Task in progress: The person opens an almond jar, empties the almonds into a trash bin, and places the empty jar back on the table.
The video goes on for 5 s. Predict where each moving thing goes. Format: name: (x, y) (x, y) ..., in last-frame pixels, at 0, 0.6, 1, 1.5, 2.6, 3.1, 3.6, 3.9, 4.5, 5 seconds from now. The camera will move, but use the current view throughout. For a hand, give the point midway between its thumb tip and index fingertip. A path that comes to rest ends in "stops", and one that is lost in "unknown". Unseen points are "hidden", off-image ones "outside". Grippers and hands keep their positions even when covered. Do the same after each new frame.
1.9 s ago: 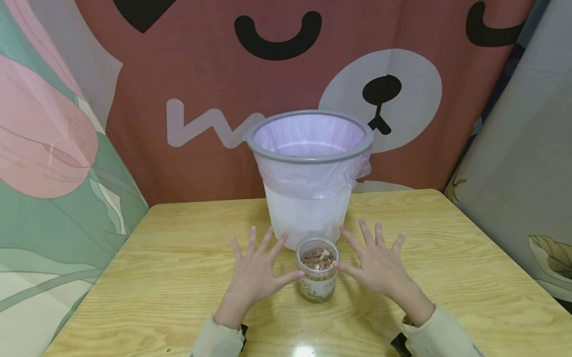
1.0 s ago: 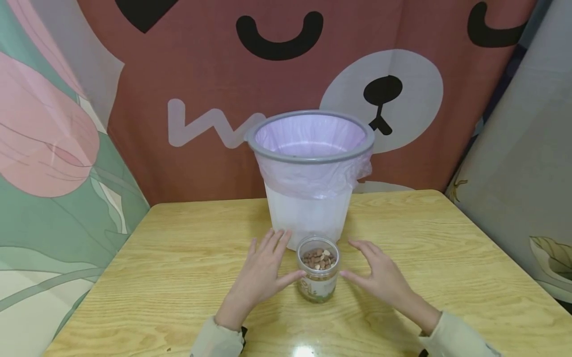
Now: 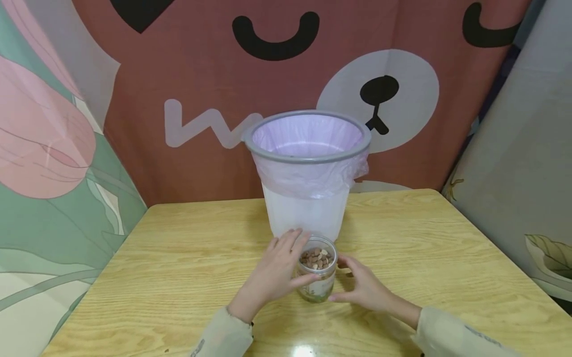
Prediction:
clear almond jar with white label: (316, 273) (316, 273) (319, 272) (320, 271) (324, 276) (326, 279) stops
clear plastic jar lid: (316, 254) (316, 254) (317, 254) (317, 254) (313, 259) (313, 262) (313, 262) (313, 263) stops
left hand: (317, 255) (326, 253) (330, 252) (330, 250) (328, 252) (326, 260) (325, 259) (334, 260) stops
right hand: (333, 276) (326, 275) (322, 273) (319, 273) (328, 277) (328, 280) (327, 283) stops

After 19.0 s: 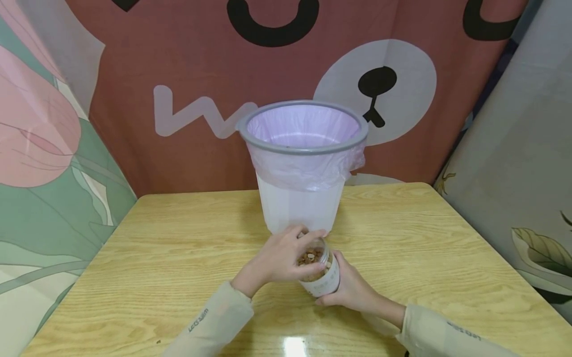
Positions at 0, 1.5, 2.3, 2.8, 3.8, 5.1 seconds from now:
left hand: (328, 250) (327, 253) (326, 247) (324, 246) (318, 245) (306, 252)

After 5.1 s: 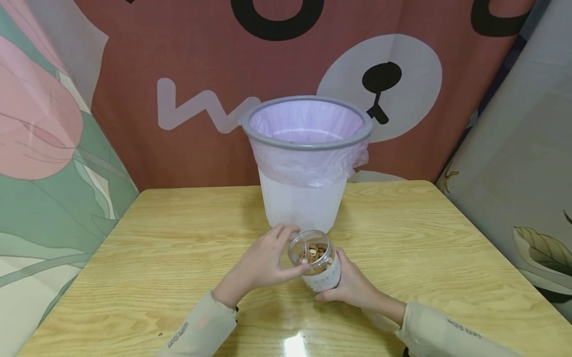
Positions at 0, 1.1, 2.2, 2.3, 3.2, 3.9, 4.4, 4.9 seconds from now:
clear plastic jar lid: (307, 249) (304, 253) (288, 267) (287, 267) (283, 270) (282, 270) (282, 274) (284, 277)
left hand: (308, 248) (303, 258) (285, 275) (284, 277) (275, 288) (273, 291) (272, 295) (274, 299)

